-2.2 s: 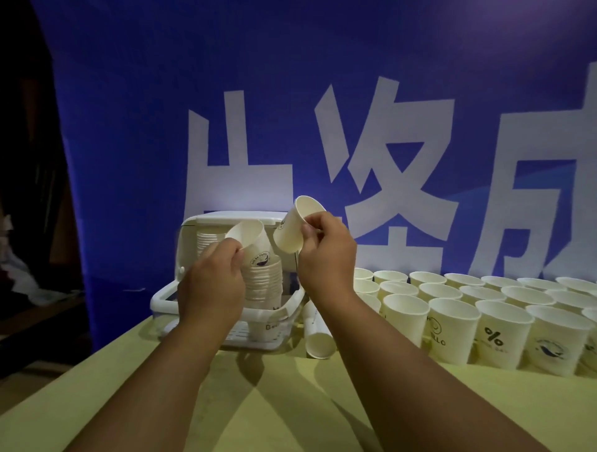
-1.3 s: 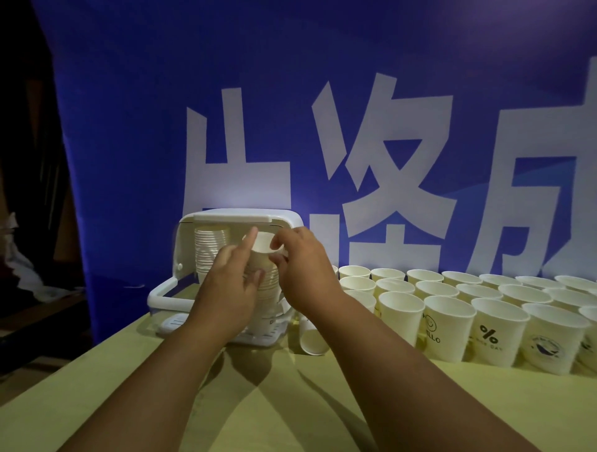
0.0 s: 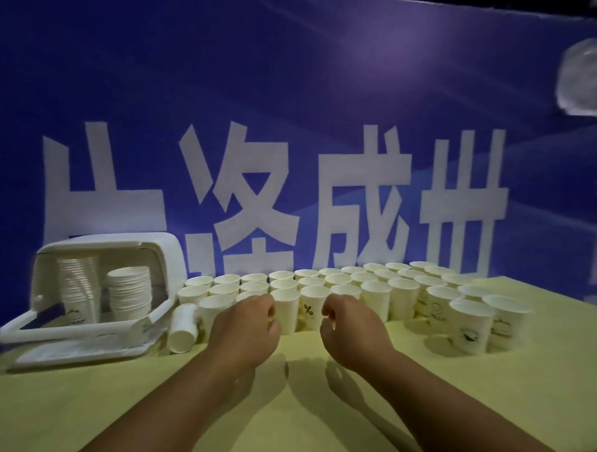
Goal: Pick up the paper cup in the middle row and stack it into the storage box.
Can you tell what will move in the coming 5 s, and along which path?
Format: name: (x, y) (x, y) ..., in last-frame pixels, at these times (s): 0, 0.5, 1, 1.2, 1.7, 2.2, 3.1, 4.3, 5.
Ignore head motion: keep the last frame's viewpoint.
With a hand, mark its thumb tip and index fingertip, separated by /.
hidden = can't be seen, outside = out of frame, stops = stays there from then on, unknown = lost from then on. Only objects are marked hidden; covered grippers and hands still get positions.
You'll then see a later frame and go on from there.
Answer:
white paper cup with whale logo: (470, 325) (470, 325) (459, 327) (443, 320) (352, 303) (263, 282) (118, 255) hidden hidden
white paper cup with Bear print: (505, 321) (505, 321) (497, 313) (484, 307) (389, 293) (292, 270) (177, 244) (129, 273) (132, 270)
left hand: (281, 314)/(276, 314) (418, 339)/(410, 313) (466, 335)/(472, 323) (454, 316)/(452, 319) (355, 295)/(348, 306) (255, 277)/(250, 284) (105, 265)/(104, 275) (129, 284)/(110, 257) (125, 295)/(107, 262)
right hand: (320, 318)/(318, 308) (466, 331)/(467, 296) (502, 333)/(504, 298) (489, 318)/(486, 309) (393, 288)/(389, 286) (288, 265)/(287, 265) (178, 240)/(176, 237) (141, 297)/(134, 260) (143, 295)/(146, 263)

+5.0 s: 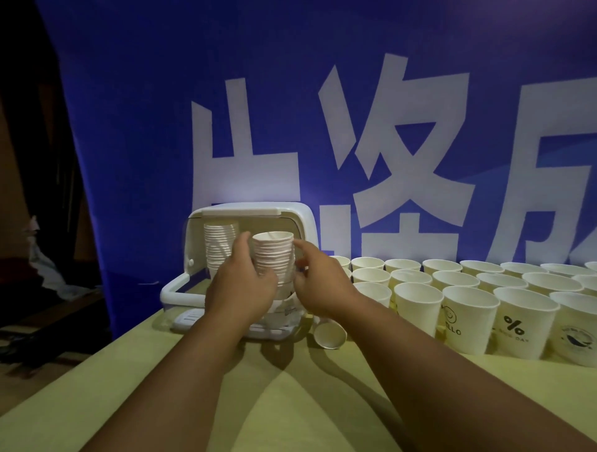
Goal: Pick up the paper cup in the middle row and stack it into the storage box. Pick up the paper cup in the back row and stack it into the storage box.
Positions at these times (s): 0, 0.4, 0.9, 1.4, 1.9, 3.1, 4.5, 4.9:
white paper cup with Bear print: (273, 242) (261, 235) hidden hidden hidden hidden hidden hidden
stack of nested white paper cups: (275, 275) (256, 261) (240, 247) (247, 242) stops
white paper cup with small lettering: (329, 332) (329, 332) (329, 332) (329, 332) (335, 319) (345, 324) (276, 289) (278, 298)
white paper cup with dark logo: (373, 295) (373, 295) (373, 295) (373, 295) (373, 295) (367, 298) (280, 248) (277, 276)
left hand: (269, 271)/(250, 230) (263, 266)/(242, 225) (247, 276)/(246, 239) (273, 271)/(276, 276) (344, 307)/(344, 285) (353, 344)/(343, 291) (279, 280)/(263, 268) (265, 278)/(266, 248)
right hand: (288, 273)/(290, 235) (270, 276)/(270, 237) (263, 269)/(258, 238) (303, 270)/(293, 263) (367, 304)/(363, 274) (370, 302)/(362, 295) (295, 241)/(292, 239) (294, 263)/(290, 258)

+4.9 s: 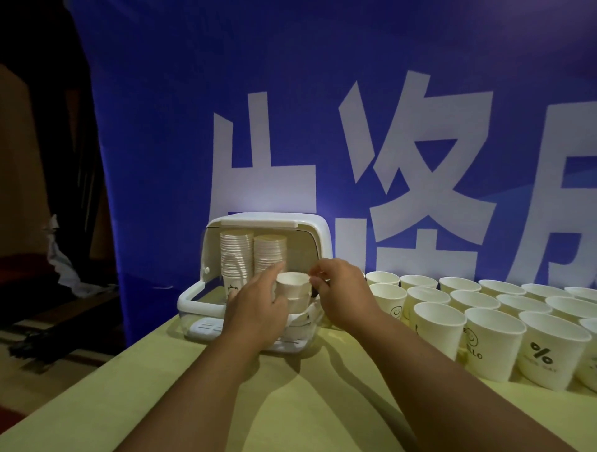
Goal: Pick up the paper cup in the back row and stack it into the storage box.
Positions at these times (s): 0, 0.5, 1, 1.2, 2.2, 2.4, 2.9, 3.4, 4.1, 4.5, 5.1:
white paper cup with dark logo: (294, 290) (294, 297) (289, 302) (289, 302) (289, 302) (289, 302) hidden hidden hidden hidden hidden
white paper cup: (438, 328) (438, 328) (438, 328) (438, 328) (426, 334) (411, 326) (315, 269) (289, 269) (297, 302) hidden hidden
white HELLO smiley paper cup: (493, 344) (493, 344) (493, 344) (493, 344) (465, 328) (446, 319) (344, 254) (332, 251) (300, 263) (295, 294) (292, 291)
left hand: (281, 290)/(282, 260) (278, 282)/(281, 293) (269, 273)/(269, 284) (295, 270)/(290, 271) (406, 332)/(413, 344) (391, 312)/(395, 317) (291, 249)/(295, 262) (272, 262)/(275, 269) (270, 270)/(269, 257) (276, 269)/(279, 279) (315, 286)/(311, 297)
right hand: (311, 277)/(306, 272) (305, 295)/(302, 287) (307, 293)/(306, 283) (351, 275)/(348, 274) (457, 320)/(454, 319) (436, 300)/(435, 298) (345, 233)/(342, 239) (339, 231)/(337, 235) (308, 257)/(306, 255) (299, 282)/(303, 277) (346, 283)/(345, 281)

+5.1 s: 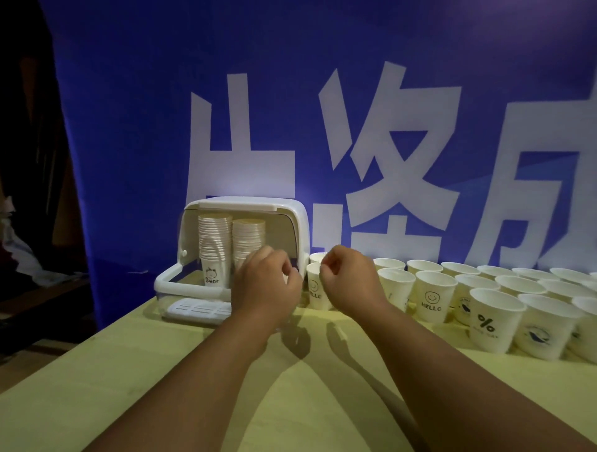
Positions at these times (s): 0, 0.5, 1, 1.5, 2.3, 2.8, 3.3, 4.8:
white paper cup with percent sign: (493, 320) (493, 320) (503, 318) (432, 282) (261, 239) (270, 273) hidden hidden
white paper cup with whale logo: (545, 326) (532, 318) (519, 309) (460, 277) (311, 226) (290, 230) (267, 265) (270, 265)
left hand: (292, 266)/(288, 276) (435, 309)/(435, 309) (494, 310)/(492, 323) (425, 280)/(418, 287) (246, 240)/(246, 248) (259, 266)/(263, 268) (248, 263)/(255, 242) (537, 329)/(536, 337)
right hand: (321, 264)/(321, 262) (499, 310)/(500, 299) (532, 329)/(533, 304) (469, 275)/(467, 271) (316, 219)/(316, 218) (300, 225)/(298, 222) (278, 255)/(277, 247) (581, 333)/(577, 328)

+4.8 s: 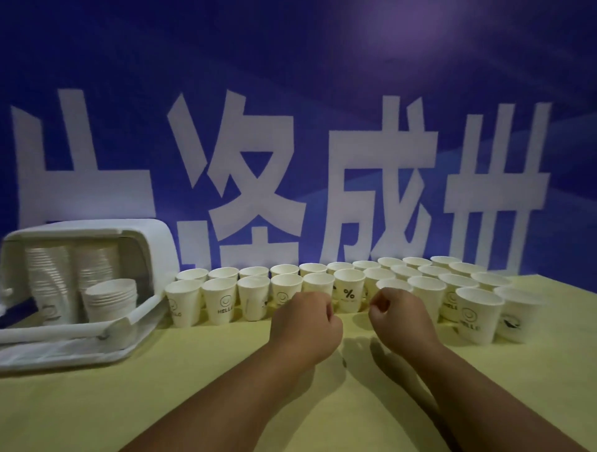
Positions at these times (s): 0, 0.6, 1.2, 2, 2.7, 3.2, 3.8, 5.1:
white paper cup with dark logo: (394, 289) (389, 297) (332, 294) (167, 261) (109, 272) (123, 292) hidden hidden
white paper cup with Bear print: (426, 297) (431, 288) (364, 281) (198, 245) (140, 240) (121, 246) (103, 272) (108, 284)
left hand: (332, 310)/(332, 317) (391, 320)/(392, 287) (330, 286)/(329, 296) (134, 273)/(138, 279) (84, 279)/(85, 281) (119, 300)/(113, 287) (112, 302)/(71, 241) (115, 293)/(106, 299)
right hand: (368, 306)/(365, 303) (388, 309)/(413, 273) (356, 280)/(354, 277) (197, 248)/(200, 244) (154, 240)/(152, 234) (139, 247)/(138, 239) (127, 282)/(121, 272) (165, 295)/(166, 286)

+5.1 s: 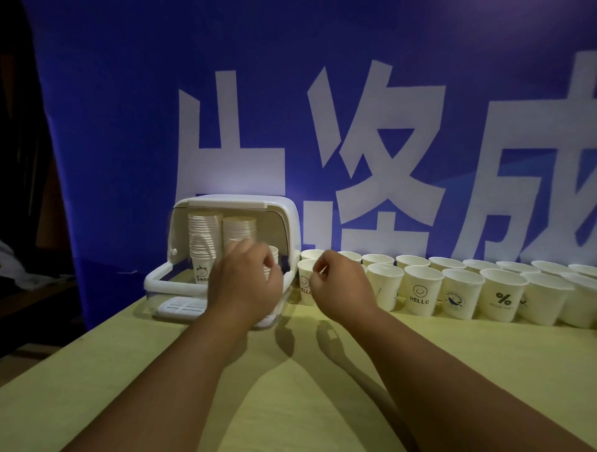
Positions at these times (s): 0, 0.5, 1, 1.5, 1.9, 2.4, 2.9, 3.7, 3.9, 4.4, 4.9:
white HELLO smiley paper cup: outside outside outside outside outside (490, 291) (348, 253) (254, 231) (250, 241) (264, 260) hidden
white paper cup with whale logo: outside outside outside outside outside (559, 282) (406, 249) (316, 210) (311, 212) (282, 221) (264, 246)
left hand: (275, 264)/(269, 269) (390, 318)/(382, 328) outside outside outside (489, 272)/(483, 288) (334, 244)/(328, 263) (244, 236)/(243, 248) (244, 243)/(240, 247) (275, 268)/(250, 225) (273, 265)/(251, 222)
right hand: (313, 273)/(313, 263) (457, 313)/(455, 308) outside outside outside (566, 278)/(558, 273) (408, 244)/(406, 246) (323, 209)/(326, 204) (317, 212)/(319, 209) (294, 222)/(293, 219) (281, 259)/(273, 228)

